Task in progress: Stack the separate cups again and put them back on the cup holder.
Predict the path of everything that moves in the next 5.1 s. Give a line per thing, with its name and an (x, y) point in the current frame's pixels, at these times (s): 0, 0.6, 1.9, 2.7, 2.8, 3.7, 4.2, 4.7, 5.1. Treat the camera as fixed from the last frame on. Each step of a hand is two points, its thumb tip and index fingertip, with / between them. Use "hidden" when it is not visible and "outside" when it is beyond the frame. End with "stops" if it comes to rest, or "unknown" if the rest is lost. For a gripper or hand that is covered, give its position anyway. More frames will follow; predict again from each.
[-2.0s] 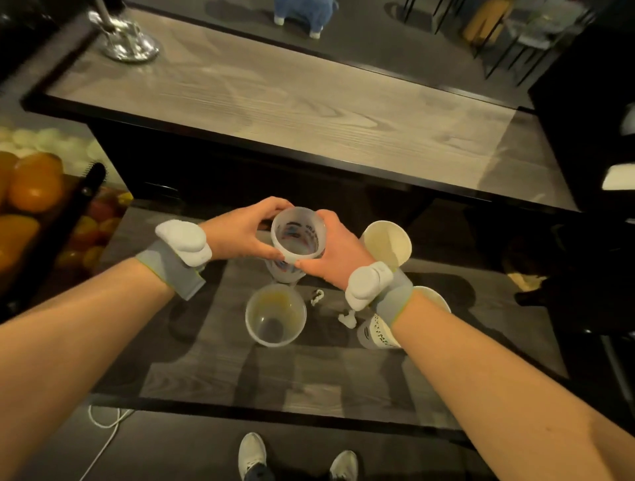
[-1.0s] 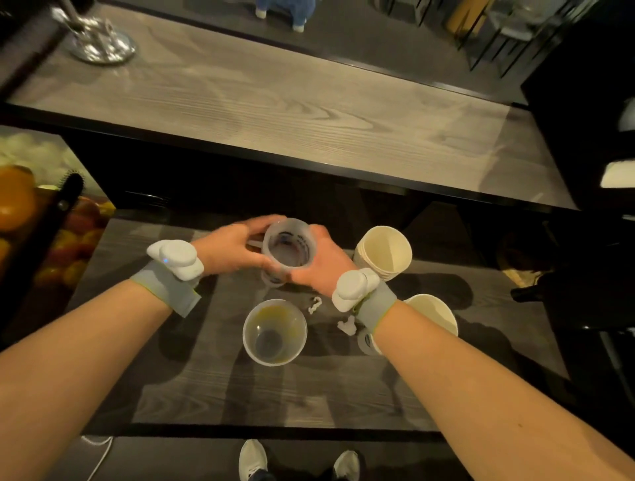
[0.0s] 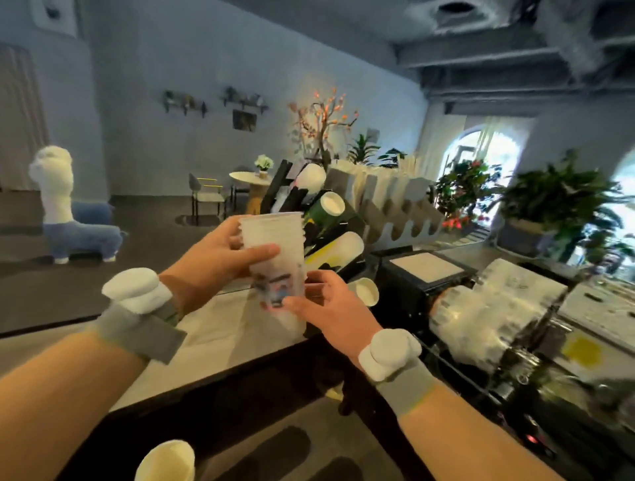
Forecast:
stack of clear plastic cups with red and blue print: (278, 268) (337, 143) (336, 155) (309, 169) stops
stack of white paper cups with green logo: outside outside outside outside outside outside outside outside (285, 439)
left hand: (284, 260)/(273, 225) (294, 124)/(311, 145) (322, 183)/(307, 164) (314, 182)/(305, 166) (310, 181)/(300, 168) (243, 431)/(238, 414) outside outside/(221, 434) (282, 403)/(252, 361)
right hand: (278, 299)/(300, 273) (369, 154)/(367, 157) (350, 134)/(359, 121) (313, 161)/(313, 141) (315, 164)/(318, 141) (258, 402)/(261, 383) outside outside (285, 399)/(284, 406)

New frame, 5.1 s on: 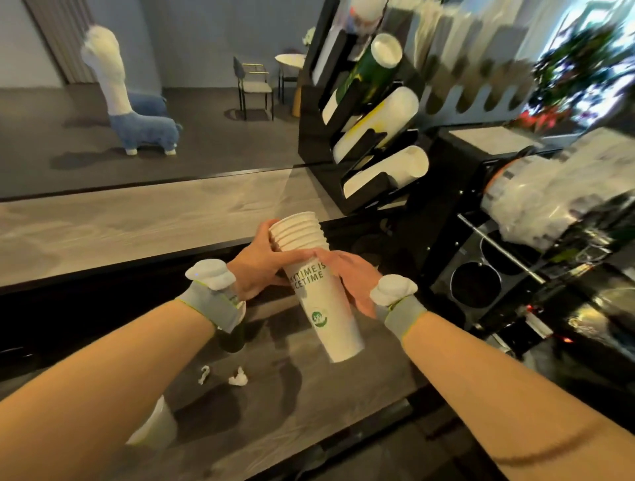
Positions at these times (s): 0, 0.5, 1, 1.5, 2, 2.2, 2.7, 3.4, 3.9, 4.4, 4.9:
stack of white paper cups with green logo: (317, 288) (366, 179) (485, 112) (500, 116) (467, 123) (448, 140) (416, 158) stops
stack of green paper cups: (233, 335) (233, 335) (233, 335) (233, 335) (233, 335) (233, 335) (233, 335) (233, 335) (221, 312) (236, 295) (278, 199)
left hand: (313, 251)/(288, 219) (286, 150)/(312, 164) (407, 167)/(395, 103) (430, 174)/(415, 130) (413, 168)/(395, 136) (409, 178)/(398, 141) (410, 177)/(404, 151) (236, 260)/(236, 253) (224, 329)/(202, 292) (236, 318)/(223, 277) (291, 198)/(271, 149)
right hand: (317, 250)/(317, 259) (426, 190)/(427, 191) (573, 57)/(579, 67) (558, 48)/(575, 46) (502, 88)/(519, 62) (476, 125)/(484, 87) (431, 165)/(433, 128) (269, 261)/(271, 237) (232, 335)/(258, 296) (236, 314)/(254, 288) (281, 186)/(300, 172)

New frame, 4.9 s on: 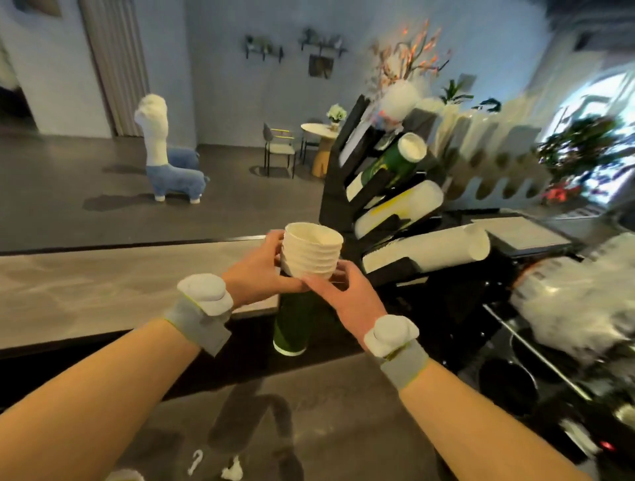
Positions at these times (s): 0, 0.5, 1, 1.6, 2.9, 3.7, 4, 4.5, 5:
stack of green paper cups: (303, 288) (421, 166) (486, 102) (448, 126) (410, 145) stops
stack of frosted plastic cups with yellow print: (125, 475) (125, 475) (125, 475) (125, 475) (125, 475) (125, 475) outside outside (268, 370)
left hand: (315, 284)/(298, 233) (400, 139)/(374, 129) (414, 143)/(396, 109) (401, 164)/(383, 154) (359, 216)/(358, 207) (114, 444)/(130, 435) outside outside/(146, 460) (275, 369)/(275, 319)
right hand: (307, 274)/(325, 257) (441, 218)/(466, 202) (545, 61)/(573, 52) (477, 99)/(497, 67) (383, 171)/(382, 153) outside/(188, 452) outside/(156, 479) outside/(145, 480) (261, 394)/(284, 356)

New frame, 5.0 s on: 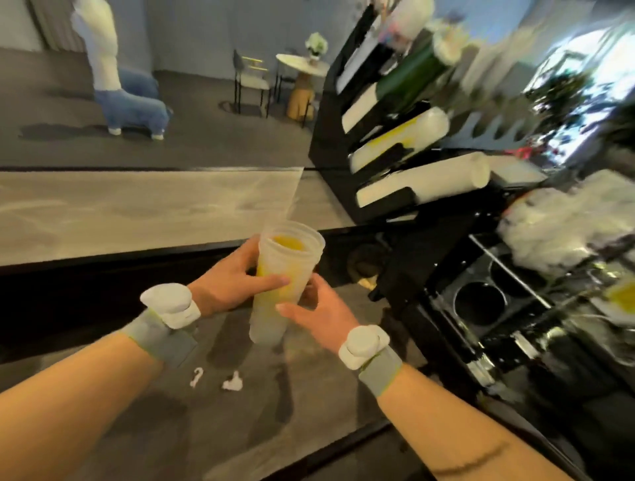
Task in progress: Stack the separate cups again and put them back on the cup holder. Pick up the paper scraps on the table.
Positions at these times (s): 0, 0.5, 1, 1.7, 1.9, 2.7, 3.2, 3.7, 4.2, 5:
stack of frosted plastic cups with yellow print: (284, 283) (439, 148) (483, 110) (438, 118) (418, 123) (410, 134) (393, 137) (390, 140) (390, 140) hidden
left hand: (292, 280)/(286, 237) (452, 105)/(416, 102) (451, 135)/(433, 122) (424, 145)/(402, 120) (425, 145)/(414, 106) (419, 143)/(410, 120) (423, 149)/(413, 119) (323, 183)/(321, 182) (186, 341)/(181, 344) (198, 384)/(197, 382)
right hand: (275, 306)/(291, 276) (472, 206)/(478, 197) (567, 74)/(573, 80) (507, 80)/(515, 78) (472, 94)/(488, 73) (448, 111)/(469, 116) (431, 127)/(451, 108) (343, 167)/(347, 161) (248, 336)/(252, 330) (230, 384)/(231, 372)

